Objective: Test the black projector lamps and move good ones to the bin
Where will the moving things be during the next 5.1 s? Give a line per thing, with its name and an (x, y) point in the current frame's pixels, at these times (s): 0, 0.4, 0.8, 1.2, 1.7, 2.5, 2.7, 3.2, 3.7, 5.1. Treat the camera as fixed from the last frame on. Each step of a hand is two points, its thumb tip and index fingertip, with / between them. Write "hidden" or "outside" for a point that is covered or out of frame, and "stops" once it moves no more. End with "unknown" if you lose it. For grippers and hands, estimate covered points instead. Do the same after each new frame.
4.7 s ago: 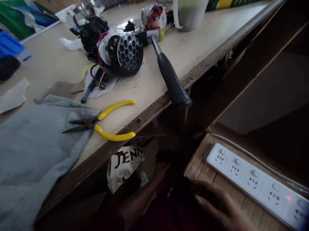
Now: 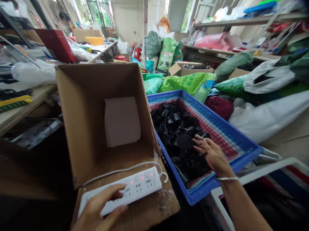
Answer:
black projector lamp with bracket and cord: (185, 145) (161, 173) (159, 188) (158, 184) (142, 173) (115, 149) (113, 152) (112, 157) (117, 161) hidden
left hand: (127, 203)/(130, 184) (147, 198)/(141, 159) (132, 225)/(137, 185) (132, 217)/(136, 184) (122, 201)/(124, 176) (87, 192)/(89, 175) (86, 193)/(88, 177) (87, 190)/(90, 174) (90, 192)/(95, 178) unknown
right hand: (200, 139)/(195, 143) (212, 168)/(203, 176) (156, 225)/(160, 167) (149, 208)/(161, 167) (179, 213)/(169, 176) (155, 188)/(156, 188) (150, 177)/(150, 173) (153, 178)/(149, 176) (153, 173)/(155, 169) unknown

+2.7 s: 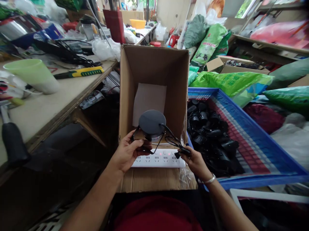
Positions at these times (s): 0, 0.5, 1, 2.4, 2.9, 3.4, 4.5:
black projector lamp with bracket and cord: (152, 125) (149, 129) (152, 133) hidden (81, 173) (79, 169) (77, 169)
yellow-handled pliers: hidden hidden hidden hidden outside (79, 173) (89, 169)
right hand: (179, 154)/(178, 151) (181, 156)/(178, 153) (184, 151)/(184, 150) outside outside/(11, 170) (82, 180)/(84, 168) (88, 180)/(92, 166)

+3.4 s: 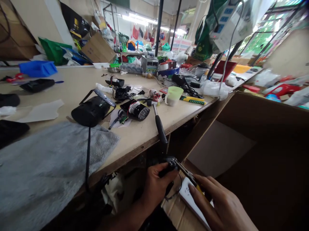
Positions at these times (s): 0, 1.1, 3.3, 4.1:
black projector lamp with bracket and cord: (165, 166) (161, 163) outside (240, 191)
yellow-handled pliers: (194, 181) (198, 183) (173, 141) (173, 141)
left hand: (177, 171)/(178, 167) (172, 167)/(171, 163) outside/(247, 226) (233, 194)/(223, 176)
right hand: (193, 188)/(186, 175) (194, 192)/(192, 180) outside outside

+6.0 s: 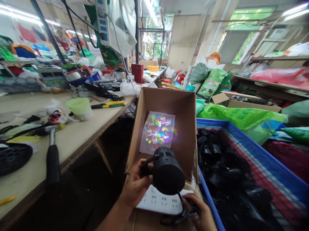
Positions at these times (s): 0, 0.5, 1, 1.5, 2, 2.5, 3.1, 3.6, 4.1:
black projector lamp with bracket and cord: (167, 171) (173, 178) (176, 181) (178, 183) (178, 185) (170, 179) (185, 198) (158, 190) hidden
left hand: (153, 176)/(149, 164) (156, 180)/(152, 171) (158, 184)/(152, 172) (159, 188)/(154, 176) (158, 189)/(153, 176) (159, 192)/(162, 181) (171, 213)/(169, 188) (159, 207)/(161, 198) unknown
right hand: (184, 200)/(181, 200) (185, 202)/(182, 200) (186, 203)/(183, 200) (186, 203)/(182, 198) (187, 202)/(183, 196) (198, 195)/(192, 190) (185, 212)/(193, 189) unknown

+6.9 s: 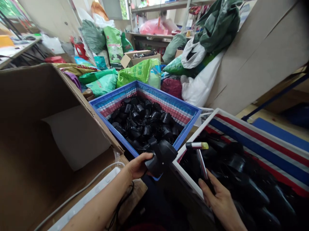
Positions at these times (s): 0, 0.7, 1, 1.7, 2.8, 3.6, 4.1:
black projector lamp with bracket and cord: (161, 158) (166, 177) (182, 198) (164, 154) (166, 154) (147, 150) (155, 164)
small mallet with black grip: (203, 168) (199, 166) (198, 169) (191, 161) hidden (193, 163) (187, 160)
left hand: (152, 155)/(159, 162) (157, 160)/(164, 187) (166, 177)/(178, 193) (165, 149)/(159, 145) (166, 144)/(160, 144) (137, 146)/(143, 146) (141, 184)/(142, 152)
right hand: (199, 180)/(200, 167) (191, 194)/(191, 168) (194, 179)/(192, 175) (188, 167)/(187, 164) unknown

